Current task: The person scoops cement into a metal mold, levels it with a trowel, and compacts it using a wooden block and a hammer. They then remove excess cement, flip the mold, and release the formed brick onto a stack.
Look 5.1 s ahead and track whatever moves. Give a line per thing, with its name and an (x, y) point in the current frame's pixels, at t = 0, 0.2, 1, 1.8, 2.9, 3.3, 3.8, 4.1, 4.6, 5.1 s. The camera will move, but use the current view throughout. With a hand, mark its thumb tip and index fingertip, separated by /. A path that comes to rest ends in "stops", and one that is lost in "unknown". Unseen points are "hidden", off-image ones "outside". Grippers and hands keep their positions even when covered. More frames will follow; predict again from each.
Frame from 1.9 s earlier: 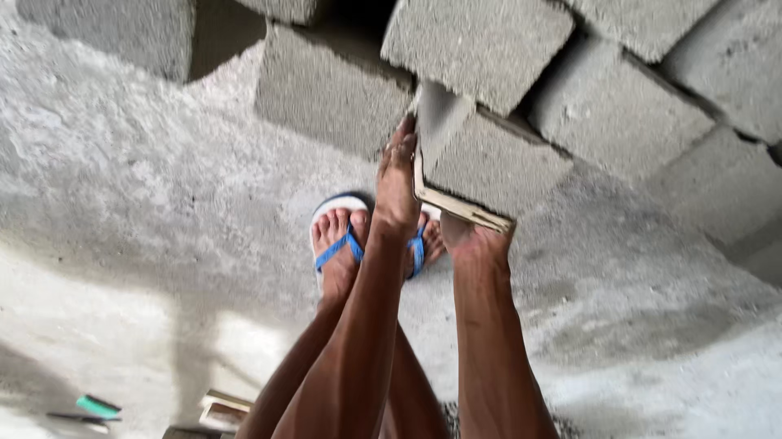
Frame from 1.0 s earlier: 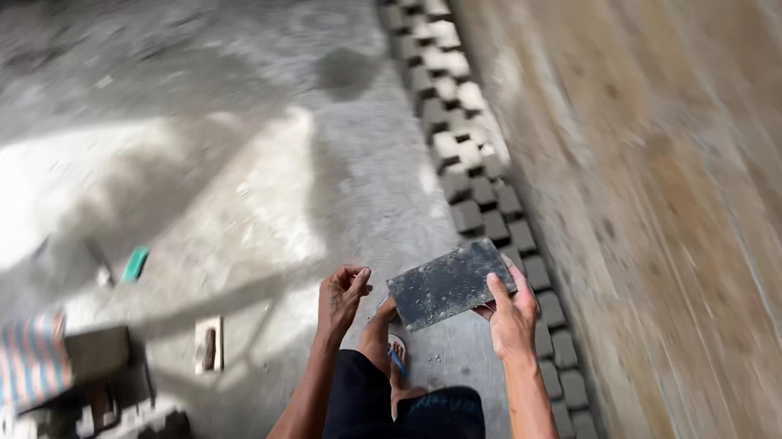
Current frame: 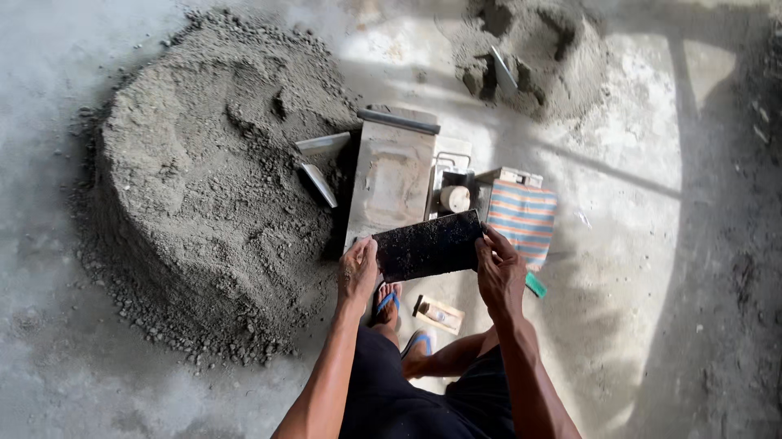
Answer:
black rectangular base plate: (428, 245) (407, 178) (400, 184) (392, 189) stops
metal brick mold with handles: (452, 193) (452, 193) (452, 193) (452, 193) (454, 207) (452, 195) (389, 188) stops
metal scraper blade: (320, 185) (320, 185) (320, 185) (320, 185) (320, 185) (320, 185) (320, 185) (320, 185) (234, 165) (197, 93)
metal scraper blade: (323, 144) (323, 144) (323, 144) (323, 144) (323, 144) (323, 144) (323, 144) (323, 144) (277, 107) (222, 75)
left hand: (374, 241)/(375, 237) (359, 192)/(356, 192) (394, 205)/(384, 214) (399, 223)/(396, 223) (434, 247)/(441, 251) (425, 246)/(434, 242) (370, 243)/(376, 240) (321, 206)/(315, 213) (248, 177)/(241, 178) (200, 117)/(200, 114)
right hand: (477, 239)/(482, 224) (445, 150)/(447, 135) (403, 157)/(398, 155) (402, 155)/(408, 153) (450, 169)/(450, 165) (444, 141)/(450, 147) (385, 133)/(395, 141) (347, 132)/(342, 128) (278, 92)/(287, 106) (242, 83)/(239, 87)

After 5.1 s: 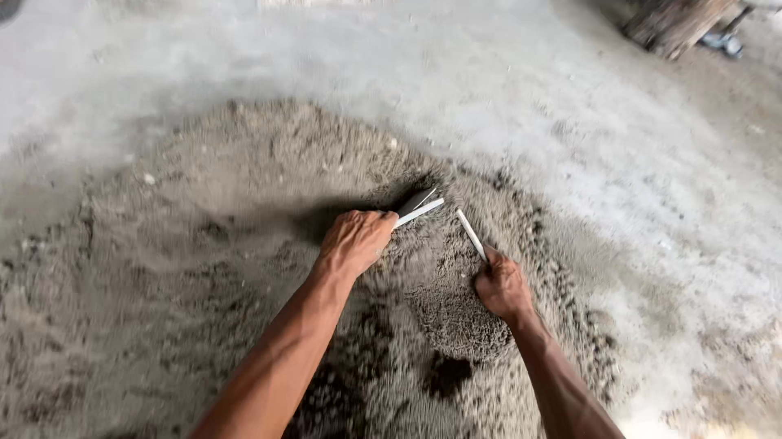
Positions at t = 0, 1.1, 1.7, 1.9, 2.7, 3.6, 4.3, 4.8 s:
metal scraper blade: (415, 210) outside outside outside outside outside outside outside
metal scraper blade: (472, 235) outside outside outside hidden outside hidden hidden
left hand: (375, 229)/(383, 227) outside outside unknown
right hand: (480, 275)/(468, 270) outside outside outside unknown

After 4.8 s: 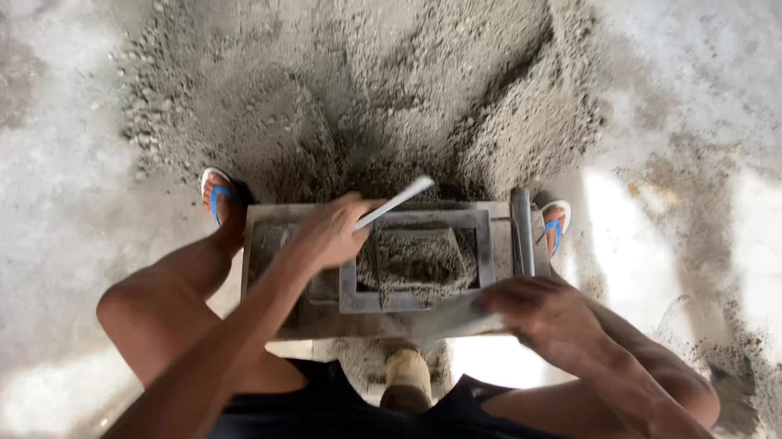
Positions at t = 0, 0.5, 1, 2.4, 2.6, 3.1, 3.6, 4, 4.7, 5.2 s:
metal scraper blade: (393, 204) (372, 181) (381, 216) (422, 132) (406, 150) stops
metal scraper blade: (452, 322) (455, 211) (449, 223) (449, 138) (459, 147) stops
wooden press block with handle: hidden hidden hidden hidden hidden (176, 391) (199, 390) (83, 414) (276, 394) (495, 310)
left hand: (364, 229)/(379, 199) (352, 226)/(353, 201) (400, 277)/(376, 251) (407, 157)/(406, 147) (387, 163)/(371, 152) (150, 292)/(132, 274) (227, 371)/(217, 361) (135, 393)/(102, 376) (333, 321)/(315, 270) (493, 291)/(478, 253)
right hand: (515, 313)/(478, 309) (503, 225)/(477, 213) (469, 274)/(465, 263) (456, 169)/(464, 160) (460, 141)/(471, 139) (123, 239)/(134, 235) (172, 357)/(175, 348) (120, 361)/(125, 356) (378, 309)/(369, 305) (533, 303)/(513, 295)

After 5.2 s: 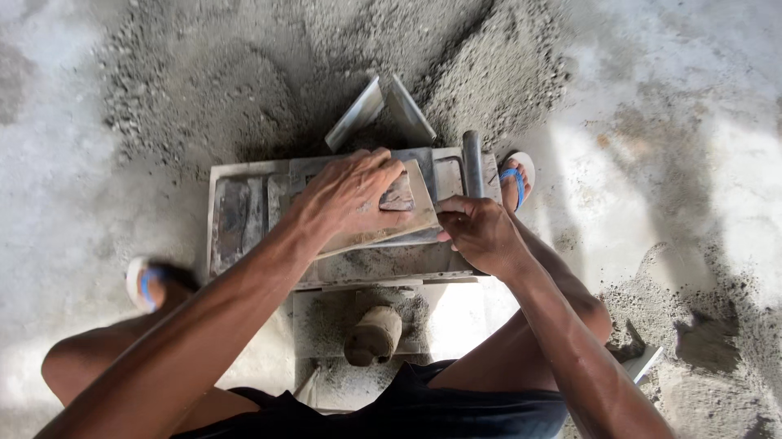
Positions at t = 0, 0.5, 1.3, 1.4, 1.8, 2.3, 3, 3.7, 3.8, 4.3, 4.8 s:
wooden press block with handle: (381, 205) (375, 172) (373, 185) (365, 190) (336, 191) (337, 189) (340, 187) (349, 186) (348, 188) (347, 191) (369, 184)
metal pipe: (473, 177) (478, 207) (477, 172) (430, 189) (407, 212) (378, 239) (386, 229) (387, 242) (386, 233) (380, 235) (467, 215)
left hand: (406, 211)/(392, 179) (399, 199)/(386, 166) (406, 205)/(397, 173) (398, 216)/(386, 173) (331, 231)/(320, 166) (331, 232)/(322, 170) (336, 229)/(322, 161) (333, 233)/(322, 167) (334, 233)/(323, 169) (333, 230)/(322, 168) (384, 216)/(376, 174)
right hand: (446, 221)/(429, 216) (469, 194)/(487, 187) (452, 140)/(441, 167) (403, 151)/(406, 185) (362, 203)/(378, 209) (355, 202)/(358, 228) (347, 201)/(371, 208) (361, 193)/(364, 232) (362, 178)/(358, 223) (367, 211)/(365, 236) (452, 182)/(464, 206)

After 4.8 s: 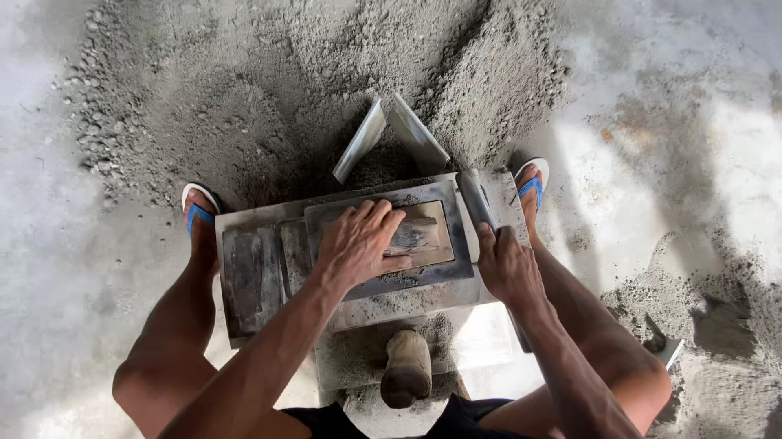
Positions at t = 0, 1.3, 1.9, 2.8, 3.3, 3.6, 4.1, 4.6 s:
wooden press block with handle: (397, 237) (197, 398) (234, 374) stops
metal pipe: (495, 250) hidden (481, 223) stops
wide flat metal trowel: (671, 354) hidden hidden (658, 392) (622, 416) (551, 390) (620, 409) (647, 285)
left hand: (415, 266)/(398, 217) (202, 409)/(174, 394) (338, 221)/(333, 194) (679, 249)/(680, 209) (754, 379)/(715, 358) (753, 385)/(712, 366) (758, 353)/(727, 335) (567, 228)/(561, 202)
right hand: (483, 225)/(493, 244) (204, 395)/(197, 374) (397, 263)/(400, 238) (722, 357)/(750, 350) (658, 421)/(658, 418) (582, 385)/(566, 399) (660, 414)/(657, 427) (669, 321)/(690, 319)

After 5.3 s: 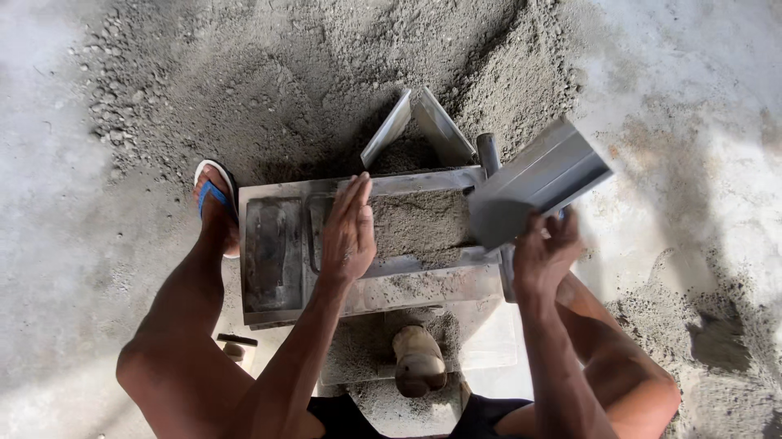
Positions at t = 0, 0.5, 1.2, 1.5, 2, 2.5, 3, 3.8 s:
wide flat metal trowel: (540, 183) (418, 236) (515, 194) (457, 186) (486, 216) (475, 231) (473, 174) (445, 236)
left hand: (365, 208)/(372, 179) (363, 202)/(367, 173) (385, 203)/(387, 175) (382, 203)/(386, 176) (293, 211)/(305, 175) (383, 207)/(384, 179) (384, 204)/(384, 178) (409, 208)/(400, 177)
right hand: (538, 214)/(554, 201) (427, 231)/(467, 195) (527, 196)/(542, 184) (465, 187)/(473, 170) (492, 217)/(513, 217) (484, 231)/(527, 200) (487, 173)/(497, 154) (480, 256)/(474, 242)

